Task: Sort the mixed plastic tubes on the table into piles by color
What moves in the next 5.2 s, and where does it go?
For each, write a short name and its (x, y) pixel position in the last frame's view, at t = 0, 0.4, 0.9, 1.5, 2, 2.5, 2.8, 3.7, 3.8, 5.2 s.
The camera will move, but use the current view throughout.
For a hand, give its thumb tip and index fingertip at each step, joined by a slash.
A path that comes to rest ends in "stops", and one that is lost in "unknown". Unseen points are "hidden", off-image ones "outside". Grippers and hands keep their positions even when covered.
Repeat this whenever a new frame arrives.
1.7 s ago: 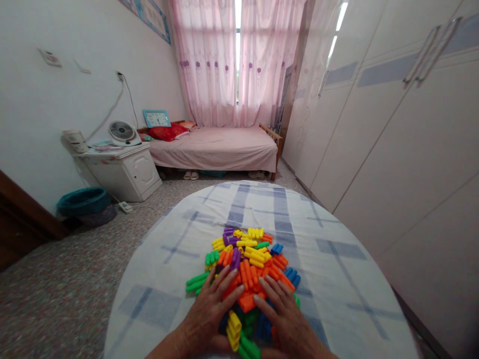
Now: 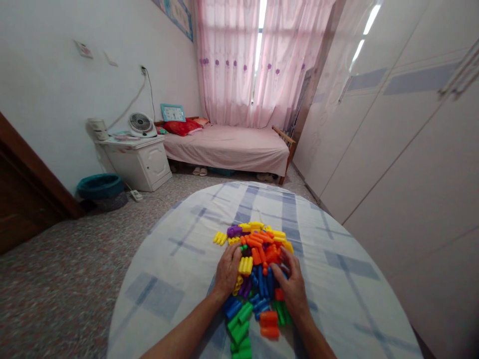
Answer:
pile of colorful plastic tubes: (256, 275) (253, 269) (254, 271) (255, 251) (258, 264) (255, 261) (254, 263) (256, 266) (256, 268) (251, 277)
left hand: (239, 248)/(243, 243) (234, 245)/(242, 241) (242, 348)/(242, 283) (255, 261)/(256, 242) (232, 223)/(234, 222) (250, 222)/(252, 222) (258, 240)/(262, 235) (259, 214)/(260, 221) (259, 213)/(262, 221) (238, 241)/(235, 232)
right hand: (275, 264)/(281, 248) (250, 269)/(248, 248) (259, 342)/(270, 291) (262, 258)/(262, 240) (297, 238)/(293, 237) (274, 228)/(267, 229) (270, 238)/(264, 231) (260, 213)/(257, 215) (261, 211)/(257, 215) (287, 259)/(284, 253)

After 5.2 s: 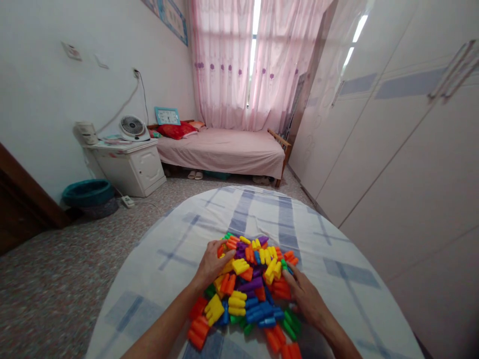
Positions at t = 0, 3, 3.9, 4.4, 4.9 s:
pile of colorful plastic tubes: (247, 289) (250, 252) (248, 250) (248, 250) (255, 260)
left hand: (233, 251)/(229, 241) (217, 264)/(222, 256) unknown

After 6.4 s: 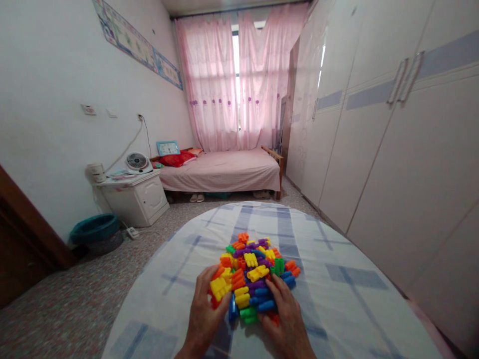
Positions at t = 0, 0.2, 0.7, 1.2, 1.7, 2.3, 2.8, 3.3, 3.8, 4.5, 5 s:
left hand: (224, 290)/(218, 267) (244, 271)/(242, 247) (230, 249)/(230, 240) (232, 246)/(237, 246) (252, 230)/(250, 242) (211, 257)/(217, 254) (213, 256)/(221, 255) (215, 257)/(224, 255) stops
right hand: (266, 311)/(267, 281) (267, 310)/(267, 281) (267, 312)/(267, 282) (266, 311)/(267, 282) (267, 312)/(268, 282) (265, 321)/(261, 286) (275, 303)/(274, 292) (258, 260)/(259, 257) (272, 298)/(281, 271) (241, 324)/(244, 283) (250, 296)/(250, 270)

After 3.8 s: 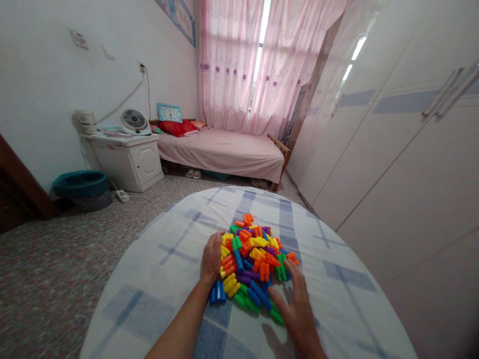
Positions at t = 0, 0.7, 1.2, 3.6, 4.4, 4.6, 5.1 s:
pile of colorful plastic tubes: (251, 263) (252, 259) (252, 254) (252, 250) (250, 261) (250, 264) (250, 271)
left hand: (218, 237)/(227, 235) (219, 237)/(228, 236) (220, 237)/(229, 236) (227, 239)/(232, 238) (234, 242)/(234, 230) (235, 241)/(238, 229) (223, 237)/(227, 230)
right hand: (274, 286)/(286, 262) (239, 304)/(248, 268) (251, 280)/(255, 256) unknown

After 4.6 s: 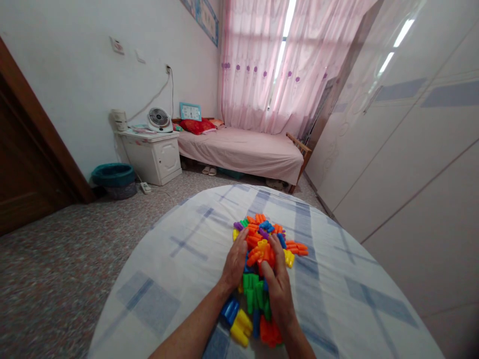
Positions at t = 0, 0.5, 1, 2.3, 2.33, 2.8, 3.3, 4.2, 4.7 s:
pile of colorful plastic tubes: (259, 269) (258, 277) (259, 278) (251, 267) (251, 268) (254, 258) (252, 255) (256, 257) (261, 267)
left hand: (245, 243)/(248, 230) (232, 237)/(237, 230) (244, 244)/(250, 235) (228, 234)/(229, 225) (227, 235)/(228, 225) (221, 233)/(231, 230) (225, 232)/(232, 230) stops
right hand: (266, 261)/(273, 238) (302, 254)/(299, 240) unknown

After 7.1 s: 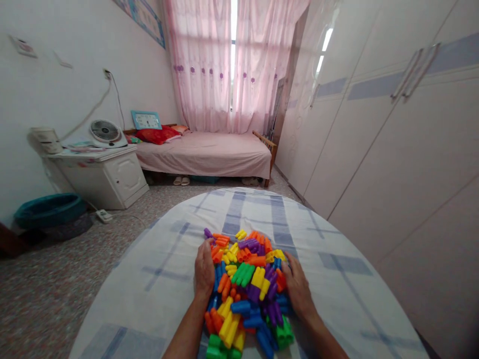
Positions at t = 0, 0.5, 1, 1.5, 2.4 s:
pile of colorful plastic tubes: (245, 287) (243, 291) (249, 294) (248, 285) (253, 269)
left hand: (206, 246)/(214, 239) (215, 246)/(217, 241) (260, 243)/(264, 239) outside/(218, 297) (251, 258)/(246, 238)
right hand: (284, 262)/(282, 253) (275, 263)/(273, 251) (272, 264)/(270, 251) (279, 262)/(273, 249) (287, 259)/(278, 248)

